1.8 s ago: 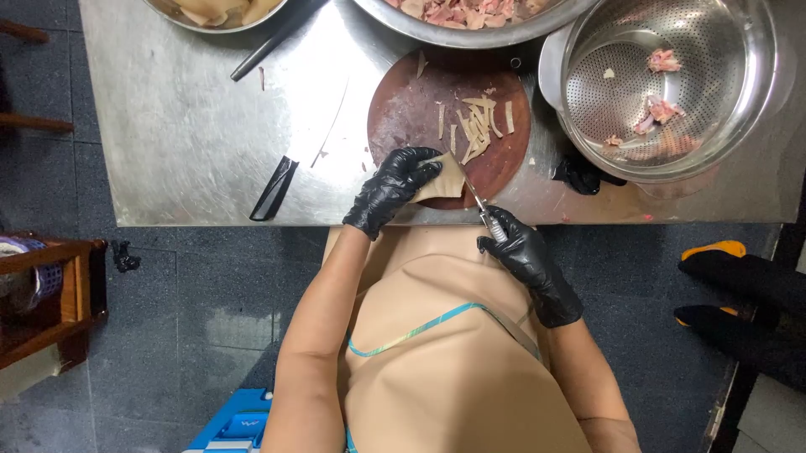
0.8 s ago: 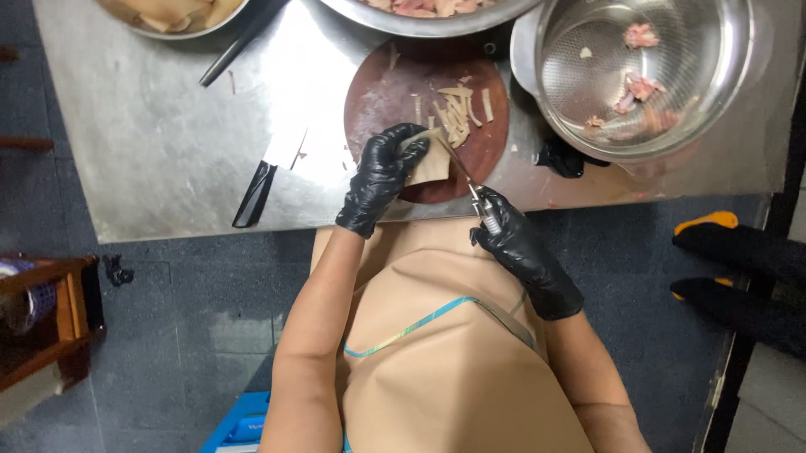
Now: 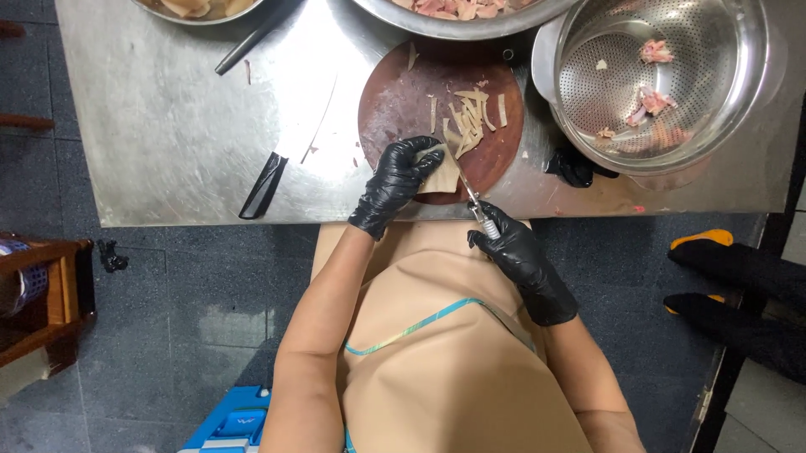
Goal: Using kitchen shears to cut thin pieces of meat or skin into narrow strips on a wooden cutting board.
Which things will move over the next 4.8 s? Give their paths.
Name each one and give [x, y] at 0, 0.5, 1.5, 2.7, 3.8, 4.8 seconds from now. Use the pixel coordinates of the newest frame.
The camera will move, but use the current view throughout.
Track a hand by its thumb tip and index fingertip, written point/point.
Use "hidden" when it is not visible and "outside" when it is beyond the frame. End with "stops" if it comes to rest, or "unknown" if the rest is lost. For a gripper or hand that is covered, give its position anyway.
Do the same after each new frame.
flat piece of pork skin: [441, 171] [434, 162] [435, 158] [424, 144] [436, 168] [436, 177]
left hand: [444, 151]/[443, 141] [442, 157]/[438, 145] [434, 147]/[431, 139] [418, 136]/[412, 126] [440, 161]/[433, 137] [439, 171]/[429, 130]

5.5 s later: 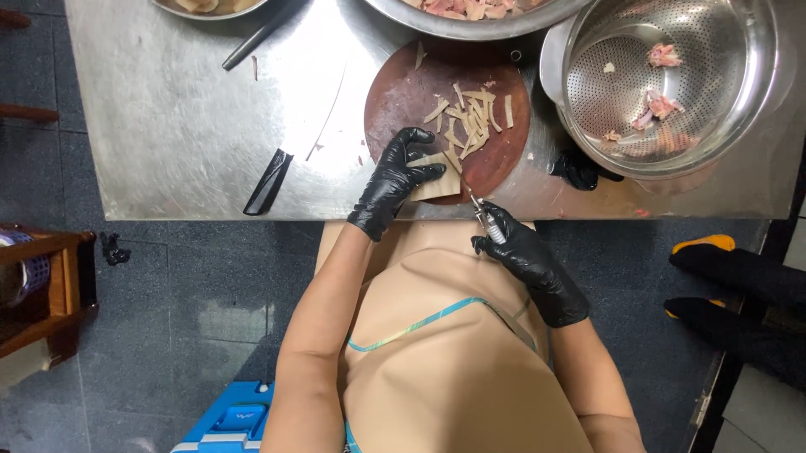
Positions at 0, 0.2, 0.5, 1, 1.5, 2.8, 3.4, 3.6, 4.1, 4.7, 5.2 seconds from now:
metal kitchen shears: [479, 208] [479, 209] [484, 194] [488, 106] [484, 122] stops
flat piece of pork skin: [437, 177] [437, 179] [423, 158] [420, 140] [419, 141] [423, 143] stops
bunch of pink meat scraps: [657, 99] [657, 99] [657, 99] [657, 99] [657, 99] [612, 126] [601, 148] [564, 123] [547, 135] [451, 82] [271, 77]
left hand: [443, 171]/[429, 136] [443, 170]/[428, 135] [423, 151]/[414, 130] [409, 141]/[404, 116] [406, 138]/[403, 118] [416, 141]/[412, 124] [419, 146]/[416, 130] [419, 147]/[416, 131] [422, 146]/[418, 131] [407, 139]/[396, 126] [416, 149]/[407, 135]
right hand: [473, 237]/[481, 203] [475, 243]/[482, 212] [474, 226]/[488, 192] [475, 138]/[507, 94] [629, 113]/[636, 97] [628, 99]/[627, 94] [601, 129]/[607, 139] [558, 121]/[559, 117] [540, 140]/[541, 130] [424, 99]/[425, 82] [277, 80]/[276, 78]

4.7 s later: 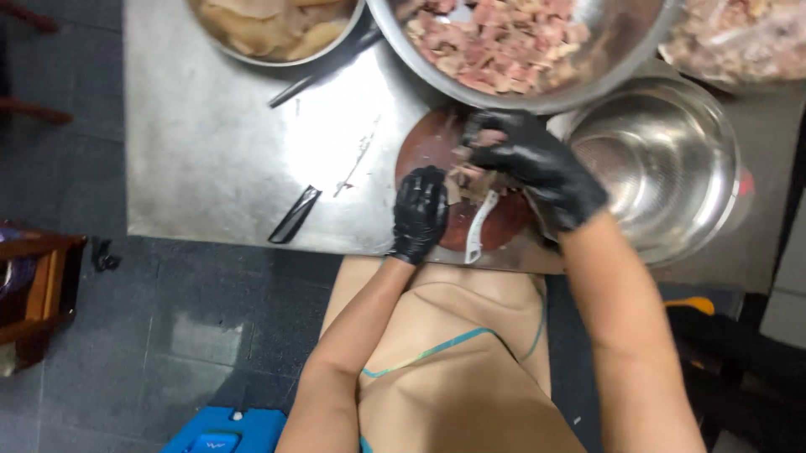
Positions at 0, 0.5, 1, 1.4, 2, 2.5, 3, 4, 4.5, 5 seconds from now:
metal kitchen shears: [494, 191] [494, 191] [494, 191] [496, 173] [452, 176] [280, 176] [310, 170] [288, 167] [292, 157] [288, 170]
flat piece of pork skin: [452, 190] [449, 189] [446, 189] [432, 194] stops
bunch of pink meat scraps: [485, 140] [316, 115] [321, 123] stops
bunch of thin pork skin strips: [476, 185] [476, 185] [476, 185] [476, 185] [476, 185] [464, 162] [457, 162] [640, 182] stops
left hand: [431, 183]/[423, 170] [439, 192]/[432, 179] [451, 190]/[438, 163] [481, 227]/[470, 188] [421, 223]/[418, 186] [288, 244]/[257, 208] [319, 238]/[288, 199] [306, 237]/[271, 202] [310, 228]/[276, 193] [303, 239]/[271, 205]
right hand: [464, 154]/[467, 140] [328, 121]/[325, 118] [520, 246]/[521, 222] [585, 259]/[601, 238] [527, 258]/[546, 241] [439, 179]/[451, 159] [458, 162]/[464, 172] [443, 148]/[444, 131] [429, 125]/[434, 107] [445, 130]/[442, 124]

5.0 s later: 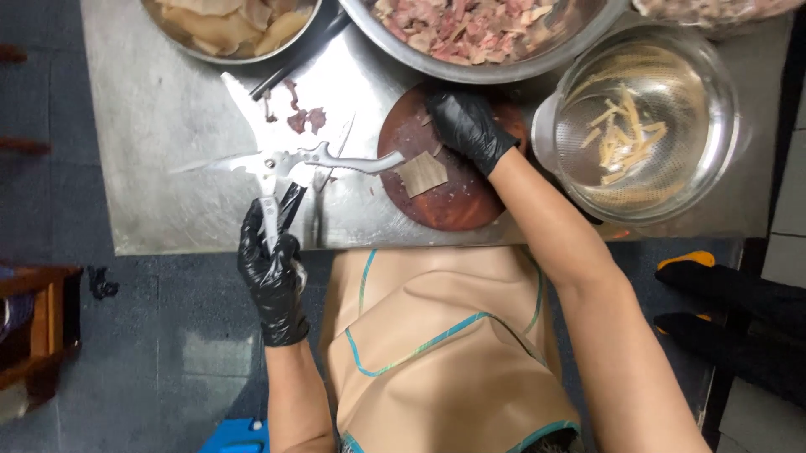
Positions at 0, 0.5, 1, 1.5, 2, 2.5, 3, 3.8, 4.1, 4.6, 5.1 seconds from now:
metal kitchen shears: [272, 165] [266, 157] [584, 113] [604, 147] [616, 148] stops
flat piece of pork skin: [422, 174] [422, 174] [422, 174] [422, 174] [422, 174] [422, 174] [430, 178] [464, 137] stops
round wooden cutting board: [453, 156] [453, 156] [453, 156] [453, 156] [453, 156] [453, 156] [453, 156] [453, 154] [412, 157] [316, 148] [319, 145]
black-handled kitchen knife: [306, 176] [306, 176] [306, 176] [306, 176] [306, 176] [306, 176] [306, 176] [304, 175] [286, 160] [214, 137] [202, 124]
left hand: [295, 232]/[259, 201] [289, 229]/[265, 196] [557, 145]/[573, 105] [580, 121]/[583, 99] [298, 211]/[287, 192] [410, 199]/[387, 177] [439, 181]/[432, 154] [299, 219]/[269, 197] [257, 194]/[245, 185] [188, 180]/[176, 157] [162, 157]/[163, 150]
right hand: [427, 107]/[423, 102] [434, 146]/[434, 154] [454, 174]/[448, 156] [641, 195]/[647, 191] [704, 224]/[718, 201] [620, 221]/[614, 211] [592, 219]/[591, 218] [499, 155]/[515, 159] [452, 162]/[484, 133] [379, 169]/[402, 136] [557, 143]/[558, 96]

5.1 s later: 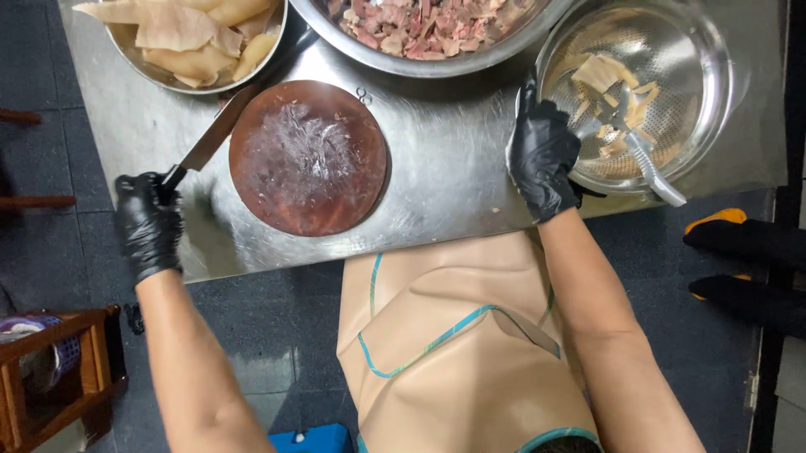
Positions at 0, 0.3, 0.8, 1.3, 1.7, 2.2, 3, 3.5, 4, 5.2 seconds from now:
metal kitchen shears: [617, 121] [617, 121] [617, 121] [617, 121] [617, 121] [460, 180] [493, 181] [544, 192] [623, 171] [513, 193]
flat piece of pork skin: [597, 74] [597, 74] [597, 74] [597, 74] [597, 74] [597, 74] [597, 74] [597, 74] [464, 104] [468, 144]
black-handled kitchen knife: [201, 151] [248, 157] [264, 150] stops
perforated steel colander: [633, 93] [574, 138] [466, 159] stops
crumpled black glove: [584, 191] [584, 191] [584, 191] [574, 212] [582, 14] hidden hidden hidden hidden hidden
left hand: [168, 187]/[169, 180] [231, 201]/[211, 181] [350, 174]/[333, 144] [341, 211]/[320, 187] [297, 248]/[280, 228] [386, 202]/[376, 180] [539, 236]/[505, 190] [597, 263]/[568, 220] [488, 114]/[433, 101] [474, 154]/[475, 138]
right hand: [544, 117]/[536, 70] [475, 179]/[469, 151] [364, 224]/[367, 204] [568, 196]/[566, 200] outside [477, 212]/[490, 167] [489, 213]/[513, 144] [532, 222]/[527, 185] [546, 212]/[556, 158] [520, 238]/[526, 169]

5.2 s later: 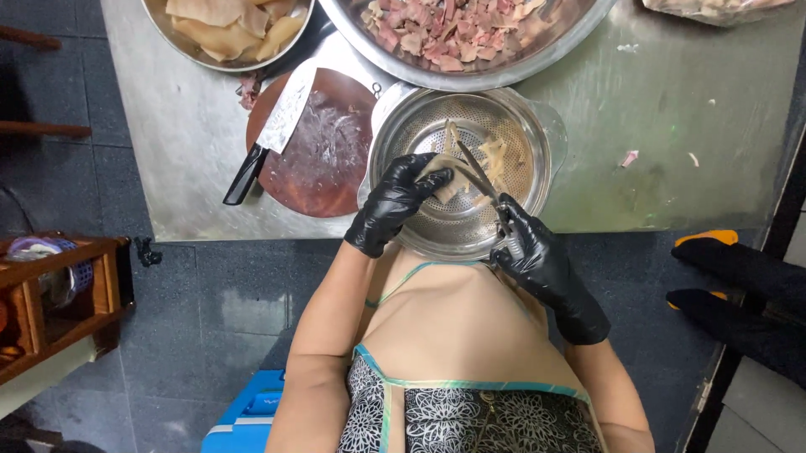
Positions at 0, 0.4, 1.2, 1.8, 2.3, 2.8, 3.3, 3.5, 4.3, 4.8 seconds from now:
metal kitchen shears: [496, 201] [499, 207] [488, 217] [487, 217] [488, 221] [485, 221] [484, 220] [484, 217] [483, 223] [481, 224]
flat piece of pork skin: [445, 176] [447, 174] [449, 183] [455, 190] [449, 184] [454, 192] [453, 189] [458, 194] [433, 176] [446, 187]
left hand: [455, 175]/[459, 161] [463, 186]/[451, 157] [450, 175]/[442, 157] [453, 180]/[444, 167] [448, 173]/[439, 164] [451, 179]/[443, 169] [448, 179]/[441, 167] [455, 186]/[448, 175] [432, 176]/[426, 163] [444, 183]/[438, 170]
right hand: [488, 251]/[502, 192] [495, 253]/[510, 195] [487, 261]/[497, 209] [481, 267]/[488, 218] [490, 264]/[496, 214] [488, 269]/[492, 222] [487, 263]/[492, 218] [488, 260]/[495, 212] [475, 274]/[485, 217] [482, 267]/[487, 221]

